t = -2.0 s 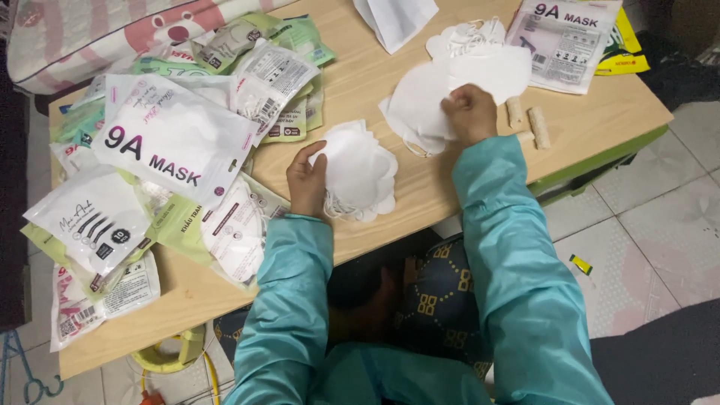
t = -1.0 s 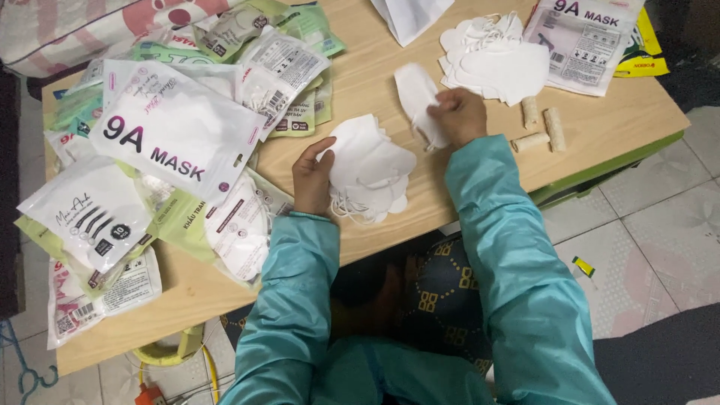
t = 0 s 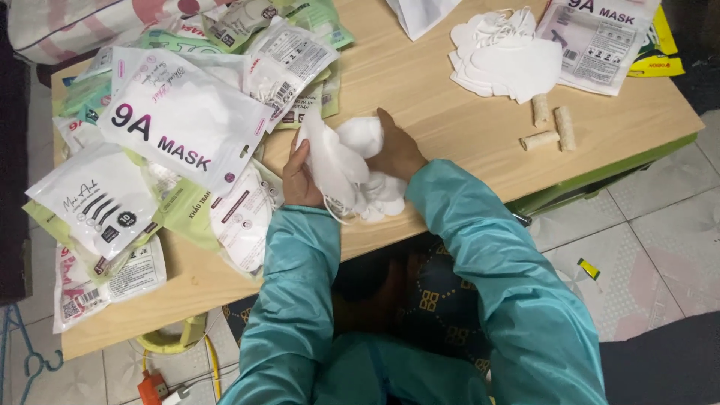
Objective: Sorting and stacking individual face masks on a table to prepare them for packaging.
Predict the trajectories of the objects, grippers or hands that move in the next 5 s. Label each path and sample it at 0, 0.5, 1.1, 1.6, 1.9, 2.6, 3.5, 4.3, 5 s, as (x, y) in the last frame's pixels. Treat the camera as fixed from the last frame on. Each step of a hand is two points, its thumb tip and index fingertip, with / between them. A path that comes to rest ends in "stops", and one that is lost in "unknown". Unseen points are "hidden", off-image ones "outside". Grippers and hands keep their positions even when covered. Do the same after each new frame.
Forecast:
stack of white face masks: (369, 166) (431, 118) (423, 120) stops
white folded face mask: (331, 160) (358, 155) (363, 157) hidden hidden hidden hidden hidden hidden
white folded face mask: hidden (436, 93) (422, 90) (362, 155) (365, 156) (365, 156) hidden hidden hidden
white folded face mask: hidden hidden hidden hidden (431, 97) (414, 103) (363, 149) hidden hidden
white folded face mask: hidden hidden hidden hidden hidden hidden (421, 101) (360, 150) (367, 154)
white folded face mask: hidden hidden hidden hidden hidden hidden hidden (439, 108) (416, 85)
left hand: (308, 138)/(305, 121) (336, 149)/(332, 130) (335, 146)/(337, 135) (341, 146)/(334, 132) (341, 146)/(339, 130) (332, 139)/(336, 135) (332, 142)/(331, 135) (326, 142)/(333, 144) (333, 144)/(336, 136)
right hand: (351, 164)/(382, 111) (444, 112)/(483, 67) (442, 99)/(445, 88) (399, 109)/(404, 93) (434, 126)/(438, 108) (418, 120)/(417, 122) (390, 135)/(390, 119) (356, 160)/(351, 162) (430, 103)/(429, 97)

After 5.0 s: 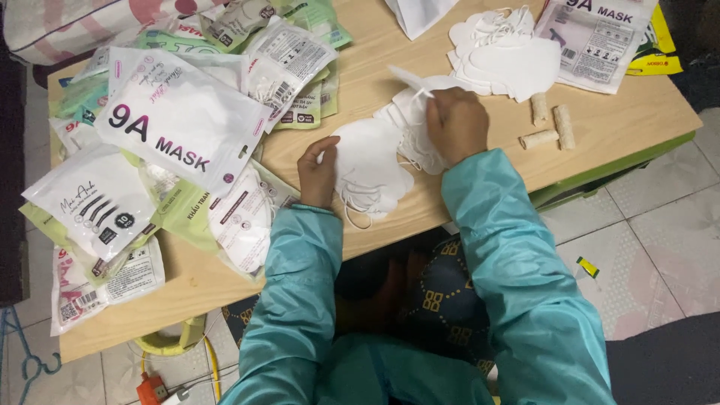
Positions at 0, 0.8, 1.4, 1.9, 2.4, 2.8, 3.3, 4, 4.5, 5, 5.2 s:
white folded face mask: (416, 85) (368, 148) hidden hidden hidden hidden hidden hidden hidden hidden hidden
white folded face mask: hidden (436, 100) (361, 148) (365, 149) hidden hidden hidden hidden hidden hidden hidden
white folded face mask: hidden hidden (437, 113) (433, 104) (367, 144) (362, 149) (367, 150) hidden hidden hidden hidden
white folded face mask: hidden hidden hidden hidden (431, 108) (431, 108) (437, 97) (362, 149) (367, 151) hidden hidden
white folded face mask: hidden hidden hidden hidden hidden hidden hidden (429, 106) (417, 114) (367, 146) (367, 151)
left hand: (333, 146)/(336, 137) (339, 148)/(339, 133) (335, 142)/(335, 138) (333, 149)/(321, 123) (326, 139)/(340, 139) (335, 145)/(335, 142) (335, 147)/(333, 147) (337, 151)/(307, 119) (342, 147)/(347, 138) (342, 149)/(338, 145) (344, 150)/(342, 147)
right hand: (431, 104)/(430, 98) (453, 118)/(453, 110) (356, 170)/(360, 152) (430, 127)/(432, 117) (382, 134)/(380, 130) (419, 133)/(424, 110) (442, 103)/(441, 101) (414, 126)/(412, 114) (427, 107)/(424, 104) (372, 216)/(361, 204) (365, 189)/(355, 176)

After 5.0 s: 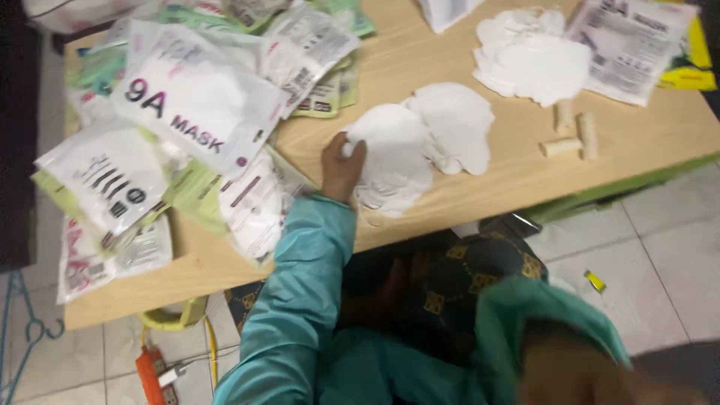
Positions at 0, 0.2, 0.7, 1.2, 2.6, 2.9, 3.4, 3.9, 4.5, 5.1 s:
white folded face mask: hidden hidden hidden hidden (450, 113) (454, 92) (386, 147) (389, 150) hidden hidden
white folded face mask: hidden hidden hidden hidden hidden hidden (452, 115) (457, 91) (386, 146) (387, 148)
left hand: (362, 142)/(359, 137) (364, 143)/(362, 140) (362, 147)/(364, 129) (367, 143)/(367, 133) (367, 147)/(369, 135) (368, 136)/(369, 137) (358, 144)/(359, 138) (364, 147)/(366, 129) (363, 135)/(364, 135) (360, 141)/(351, 121)
right hand: (395, 214)/(386, 200) (390, 185)/(382, 171) (454, 105)/(458, 79) (464, 118)/(485, 90) (471, 104)/(478, 99) (473, 83)/(486, 68) (467, 98)/(487, 81) (491, 76)/(493, 71) (432, 97)/(433, 89) (488, 79)/(489, 77)

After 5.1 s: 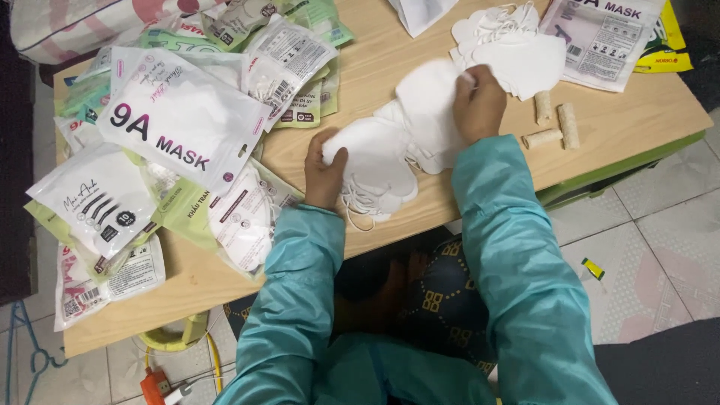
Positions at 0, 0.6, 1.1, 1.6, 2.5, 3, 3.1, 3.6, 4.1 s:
white folded face mask: (431, 101) (375, 140) (373, 150) hidden hidden hidden hidden hidden hidden
white folded face mask: hidden hidden (434, 108) (374, 141) (374, 152) hidden hidden hidden hidden
white folded face mask: hidden hidden hidden (438, 112) (442, 93) (372, 133) (372, 137) (369, 155) hidden
white folded face mask: hidden hidden hidden hidden hidden hidden (430, 112) (387, 108) (369, 141)
left hand: (344, 148)/(334, 129) (339, 143)/(340, 142) (337, 140)/(338, 144) (334, 139)/(338, 146) (348, 149)/(336, 127) (325, 131)/(345, 130) (337, 139)/(347, 140) (328, 135)/(343, 136) (346, 144)/(342, 136)
right hand: (465, 78)/(466, 76) (425, 102)/(429, 95) (453, 95)/(460, 87) (383, 131)/(389, 99) (464, 81)/(478, 66) (389, 119)/(397, 95) (382, 127)/(388, 106) (417, 86)/(420, 85) (430, 112)/(447, 87)

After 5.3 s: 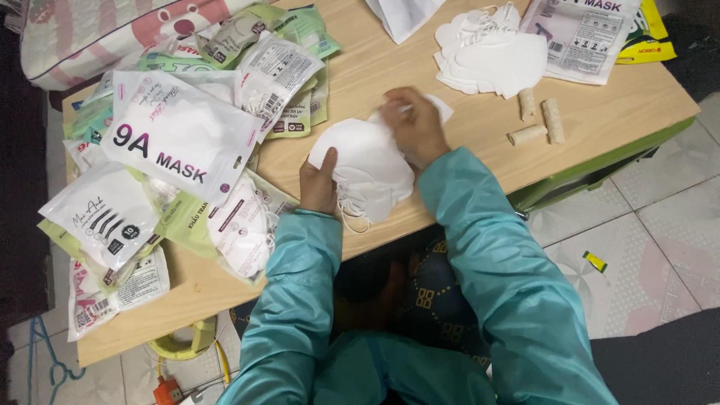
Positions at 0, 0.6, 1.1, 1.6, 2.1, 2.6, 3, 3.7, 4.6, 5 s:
white folded face mask: hidden (418, 115) (368, 151) (371, 160) hidden hidden hidden hidden hidden hidden
white folded face mask: hidden hidden hidden (403, 122) (379, 104) (348, 155) (336, 152) (360, 173) hidden hidden
stack of white face masks: hidden hidden hidden hidden (377, 179) (377, 179) (391, 166) (430, 119) (402, 124) (402, 124)
white folded face mask: hidden hidden hidden hidden hidden hidden hidden (430, 106) (360, 166) (364, 170)
left hand: (333, 147)/(333, 142) (338, 154)/(316, 132) (333, 150)/(295, 131) (346, 158)/(340, 139) (317, 142)/(342, 139) (327, 143)/(325, 139) (314, 141)/(312, 135) (342, 157)/(311, 132) (339, 154)/(315, 129) (339, 156)/(341, 140)
right hand: (382, 109)/(385, 95) (438, 103)/(444, 95) (375, 131)/(383, 95) (410, 125)/(421, 108) (397, 99)/(406, 89) (385, 134)/(403, 114) (376, 146)/(399, 100) (416, 115)/(432, 87) (392, 120)/(392, 107) (433, 123)/(432, 113)

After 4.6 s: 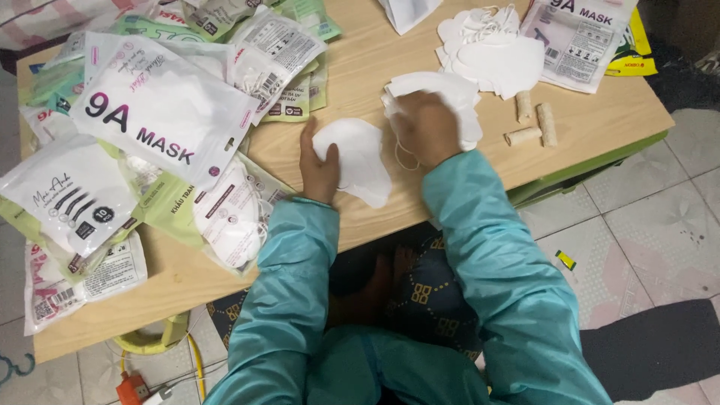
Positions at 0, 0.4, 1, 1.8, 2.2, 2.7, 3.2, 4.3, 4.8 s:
white folded face mask: hidden (431, 99) (349, 153) (353, 159) hidden hidden hidden hidden hidden
white folded face mask: hidden hidden (434, 108) (410, 94) (349, 155) (350, 157) hidden hidden hidden
white folded face mask: hidden hidden hidden hidden (432, 100) (424, 109) (351, 144) (351, 163) hidden
white folded face mask: hidden hidden hidden hidden hidden hidden (433, 104) (373, 109) (355, 150)
left hand: (332, 144)/(309, 116) (332, 146)/(335, 130) (333, 138)/(331, 131) (325, 135)/(331, 129) (328, 140)/(317, 126) (328, 144)/(306, 111) (316, 129)/(327, 125) (310, 130)/(329, 130) (328, 142)/(329, 128)
right hand: (391, 113)/(391, 99) (429, 119)/(429, 109) (364, 148)/(358, 139) (418, 107)/(421, 93) (397, 119)/(394, 103) (441, 107)/(451, 96) (373, 127)/(373, 110) (396, 103)/(406, 79) (447, 108)/(472, 90)

